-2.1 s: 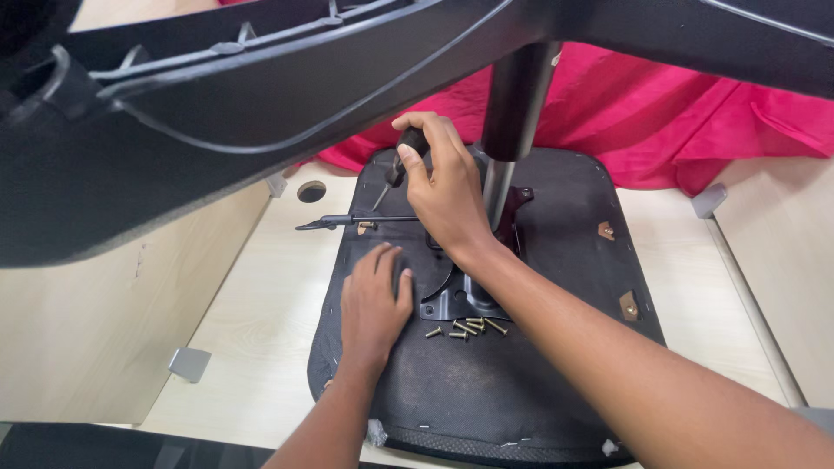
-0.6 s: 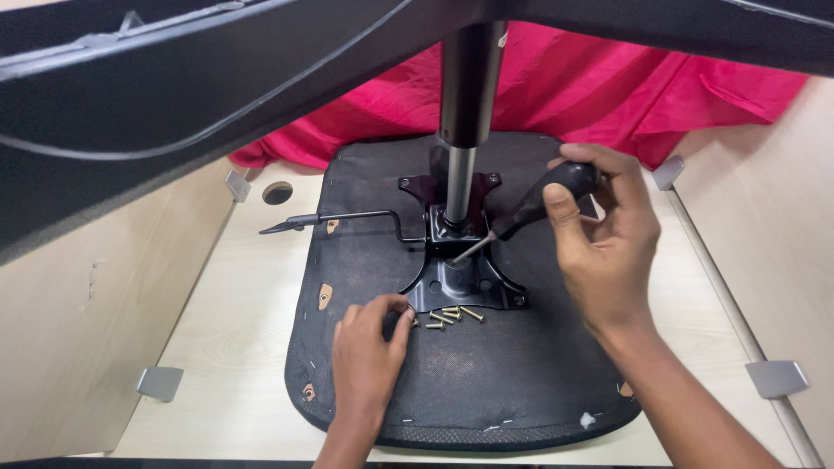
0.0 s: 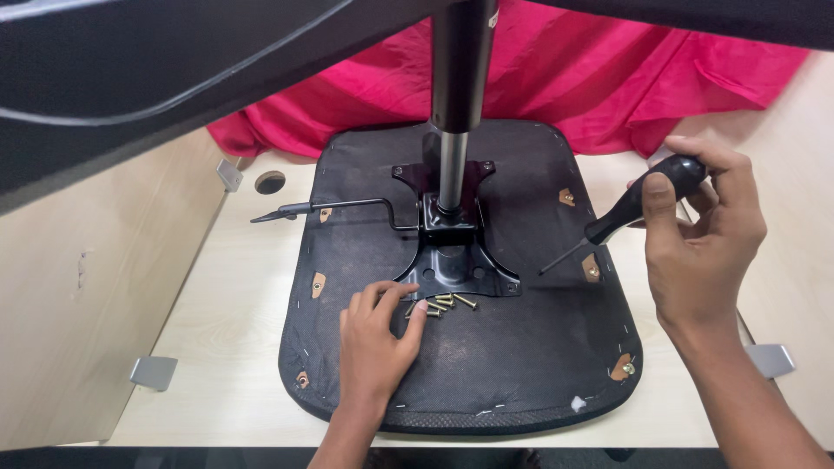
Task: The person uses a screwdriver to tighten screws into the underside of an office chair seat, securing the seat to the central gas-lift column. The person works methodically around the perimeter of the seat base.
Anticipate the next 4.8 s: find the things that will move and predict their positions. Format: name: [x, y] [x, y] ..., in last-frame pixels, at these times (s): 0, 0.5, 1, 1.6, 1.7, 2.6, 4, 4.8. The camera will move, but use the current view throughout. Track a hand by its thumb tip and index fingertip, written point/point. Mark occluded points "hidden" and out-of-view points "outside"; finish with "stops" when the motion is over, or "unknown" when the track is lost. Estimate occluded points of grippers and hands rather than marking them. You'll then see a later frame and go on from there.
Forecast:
black-handled screwdriver: [619, 216] [655, 271] [670, 299] [674, 298] [676, 299] [684, 311] [658, 321] [670, 316]
left hand: [422, 307]/[413, 291] [551, 363]/[550, 350] [615, 377]/[606, 350] [635, 379]/[626, 363] [637, 381]/[622, 366] [591, 333]/[591, 320] [380, 251]/[367, 240] [380, 250]/[368, 239]
right hand: [646, 167]/[669, 145] [696, 205]/[709, 189] [718, 218]/[700, 218] [717, 225]/[703, 225] [721, 222]/[703, 225] [754, 233]/[720, 248] [698, 228]/[710, 247] [724, 241]/[715, 242]

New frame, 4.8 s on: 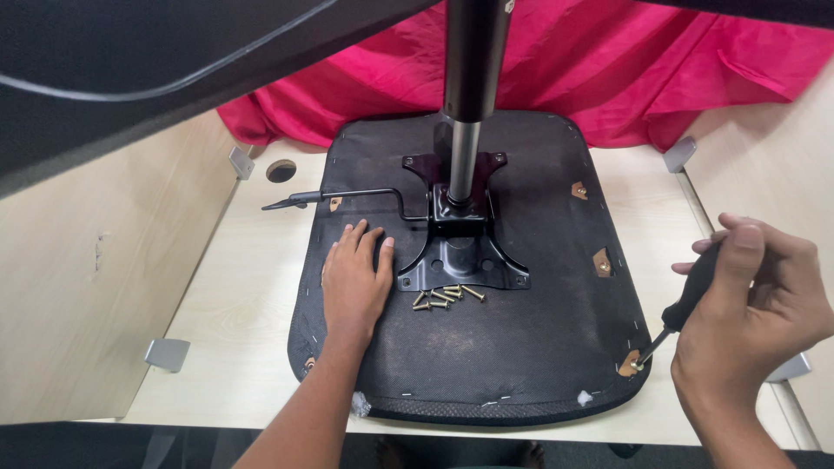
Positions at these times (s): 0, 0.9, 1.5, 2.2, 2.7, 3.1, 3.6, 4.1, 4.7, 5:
black-handled screwdriver: [682, 310] [674, 316] [693, 308] [678, 317] [681, 314] [677, 315] [675, 313] [684, 310] [699, 307] [681, 310]
right hand: [739, 234]/[730, 236] [698, 251]/[718, 248] [761, 241]/[737, 225] [703, 253]/[736, 250] [718, 245]/[753, 234] [695, 253]/[732, 239] [703, 248]/[731, 236] [723, 237]/[740, 219] [757, 257]/[749, 228] [716, 240]/[744, 222]

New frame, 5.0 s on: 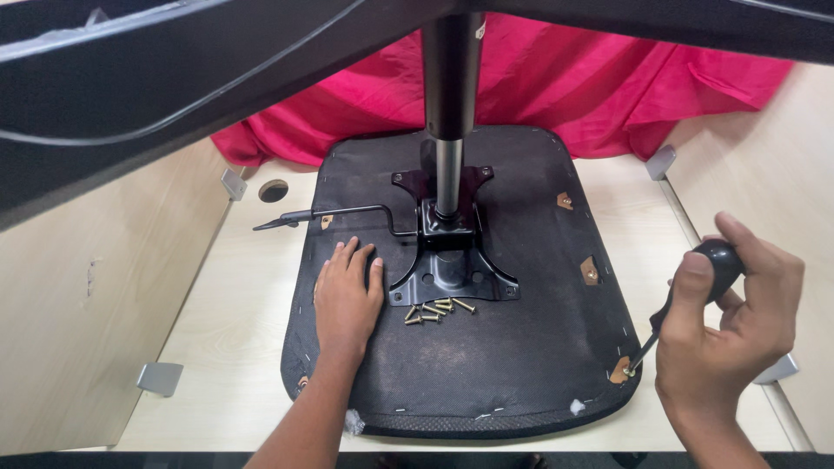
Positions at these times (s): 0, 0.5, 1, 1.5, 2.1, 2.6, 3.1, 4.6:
black-handled screwdriver: [662, 317] [665, 316] [675, 315] [669, 318] [680, 315] [676, 312] [671, 310] [659, 321]
right hand: [691, 248]/[717, 229] [705, 250]/[721, 220] [716, 254]/[723, 236] [705, 252]/[727, 226] [736, 264]/[739, 234] [733, 258]/[730, 226] [717, 255]/[716, 226] [684, 247]/[732, 227]

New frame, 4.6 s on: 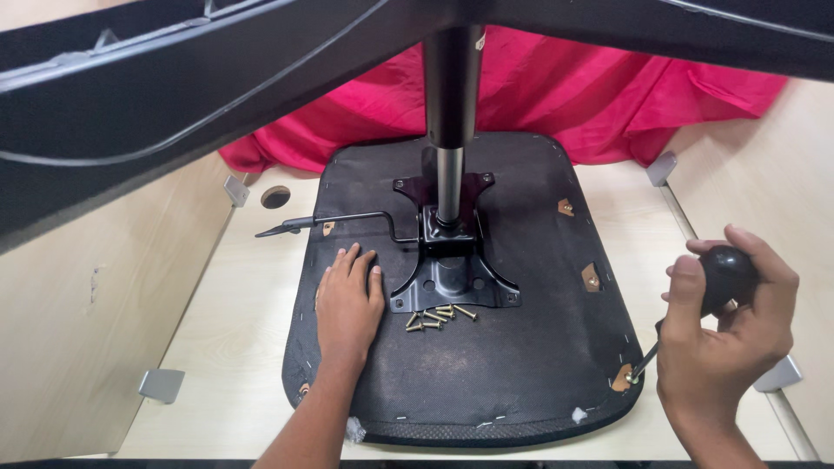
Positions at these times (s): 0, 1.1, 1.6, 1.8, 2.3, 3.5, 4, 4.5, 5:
black-handled screwdriver: [661, 328] [675, 318] [675, 320] [656, 327] [662, 324] [683, 315] [671, 319] stops
right hand: [685, 254]/[733, 234] [716, 257]/[716, 236] [711, 260]/[715, 232] [671, 257]/[700, 243] [685, 250]/[715, 239] [728, 254]/[740, 218] [696, 254]/[735, 242] [695, 258]/[739, 250] [690, 260]/[734, 247]

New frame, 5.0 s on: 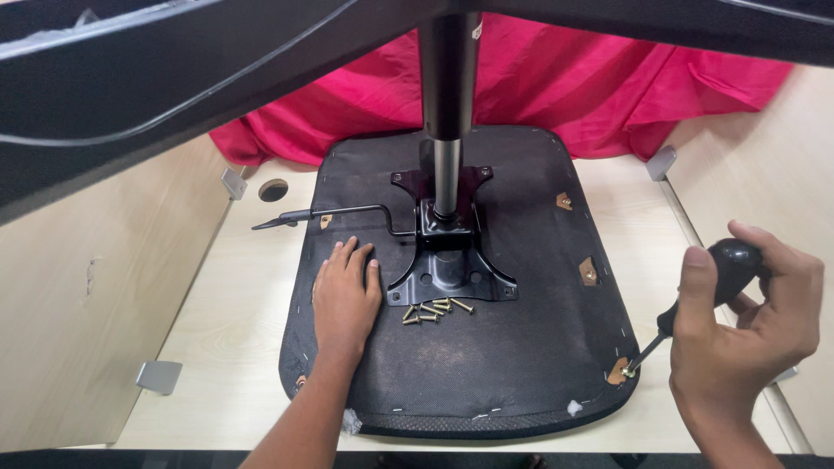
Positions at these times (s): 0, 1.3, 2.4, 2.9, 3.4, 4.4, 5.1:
right hand: [690, 255]/[735, 242] [684, 253]/[722, 232] [730, 254]/[732, 222] [724, 246]/[729, 219] [705, 245]/[718, 229] [712, 255]/[733, 240] [714, 252]/[733, 231]

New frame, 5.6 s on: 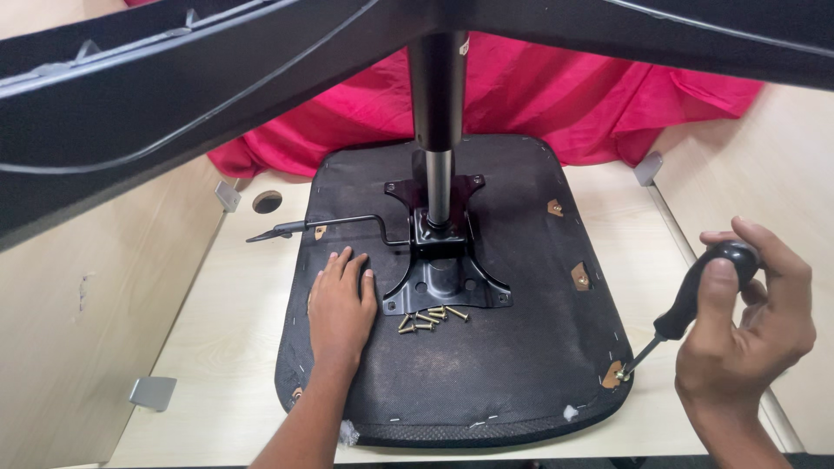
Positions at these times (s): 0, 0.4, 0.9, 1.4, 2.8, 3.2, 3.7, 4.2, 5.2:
black-handled screwdriver: [678, 318] [667, 319] [671, 315] [669, 310] [661, 306] stops
right hand: [713, 255]/[731, 233] [695, 255]/[722, 234] [694, 249]/[717, 232] [701, 246]/[730, 215] [693, 248]/[696, 211] [679, 254]/[704, 205] [689, 249]/[698, 203] [686, 251]/[698, 206] [679, 246]/[686, 216]

